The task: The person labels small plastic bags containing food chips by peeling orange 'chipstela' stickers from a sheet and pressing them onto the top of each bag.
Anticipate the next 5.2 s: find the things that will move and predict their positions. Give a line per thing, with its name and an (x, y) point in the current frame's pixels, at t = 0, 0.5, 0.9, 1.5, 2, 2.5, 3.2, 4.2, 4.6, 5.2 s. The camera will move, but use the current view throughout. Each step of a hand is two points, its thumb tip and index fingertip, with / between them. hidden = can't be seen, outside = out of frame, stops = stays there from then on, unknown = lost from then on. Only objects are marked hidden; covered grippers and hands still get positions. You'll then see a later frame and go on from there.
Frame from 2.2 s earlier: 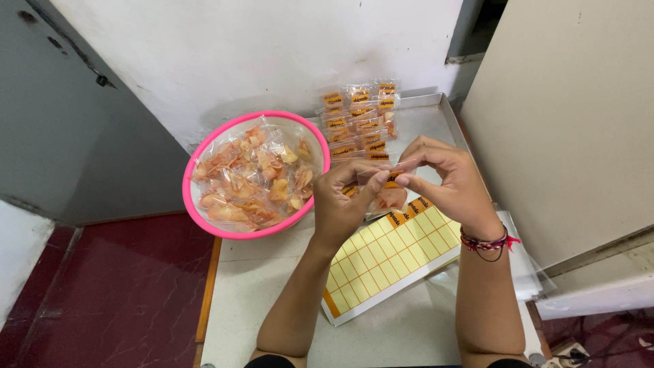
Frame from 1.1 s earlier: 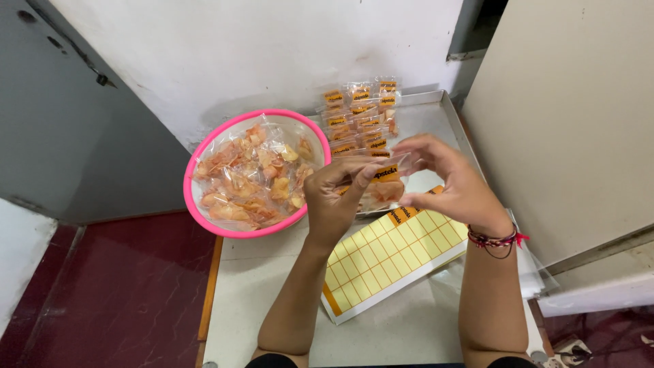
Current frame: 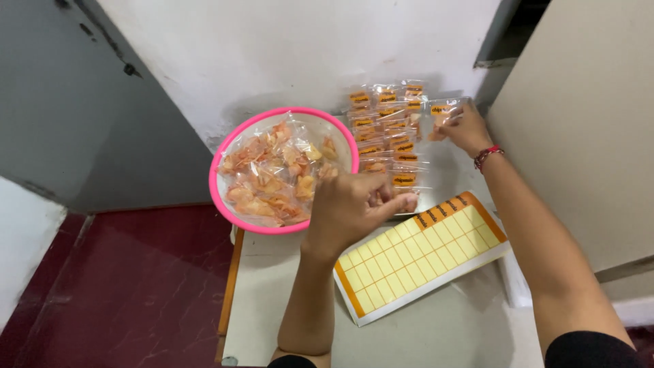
small labeled clear bag of chips: (442, 118) (422, 117) stops
yellow sheet of orange stickers: (421, 257) (421, 257) (421, 257) (421, 257) (421, 257) (421, 257) (421, 257) (454, 217) (459, 166) (447, 171)
left hand: (413, 200)/(383, 202) (417, 220)/(388, 220) (422, 223)/(395, 220) (424, 223)/(403, 211) (423, 224)/(404, 213) (422, 226)/(404, 213) (420, 228)/(402, 214) (443, 232)/(417, 182) (429, 181)/(386, 168) (447, 195)/(400, 161)
right hand: (437, 128)/(451, 116) (420, 129)/(432, 121) (420, 130)/(429, 121) (417, 127)/(430, 116) (417, 128)/(434, 108) (417, 136)/(434, 115) (424, 143)/(451, 101) (497, 159)/(491, 133) (551, 131)/(638, 76) (463, 178)/(457, 147)

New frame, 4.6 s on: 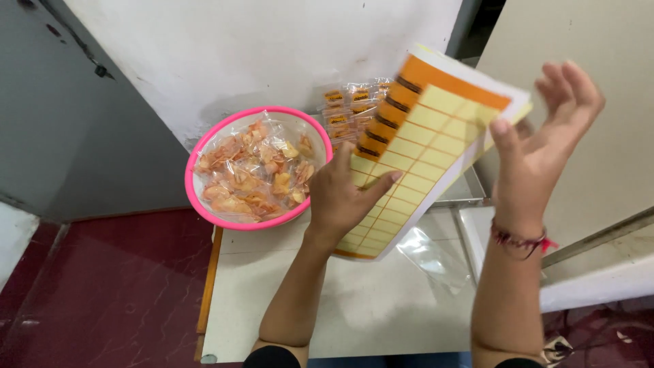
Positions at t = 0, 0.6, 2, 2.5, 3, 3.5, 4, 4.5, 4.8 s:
yellow sheet of orange stickers: (421, 155) (416, 163) (390, 135) (407, 145) (420, 151) (434, 158) (435, 151) (437, 152) (441, 154)
left hand: (398, 172)/(358, 162) (412, 184)/(370, 154) (401, 168)/(322, 123) (415, 181)/(338, 124) (418, 189)/(358, 122) (403, 180)/(382, 128) (404, 171)/(390, 138) (404, 174)/(402, 148) (407, 180)/(405, 155)
right hand: (499, 120)/(569, 68) (434, 170)/(428, 142) (403, 159)/(419, 147) (404, 178)/(406, 144) (414, 188)/(408, 144) (438, 167)/(435, 129) (441, 160)/(440, 127) (437, 160)/(438, 128) (440, 163)/(437, 132)

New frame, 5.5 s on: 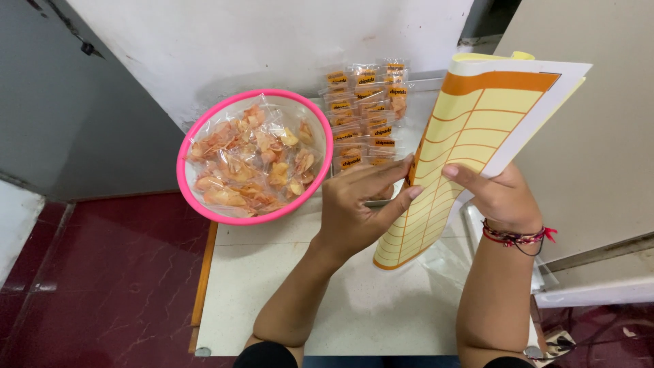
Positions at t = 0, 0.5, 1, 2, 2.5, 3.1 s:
left hand: (416, 187)/(409, 159) (416, 189)/(416, 166) (416, 193)/(416, 170) (417, 186)/(419, 159) (419, 191)/(421, 166) (418, 194)/(421, 167)

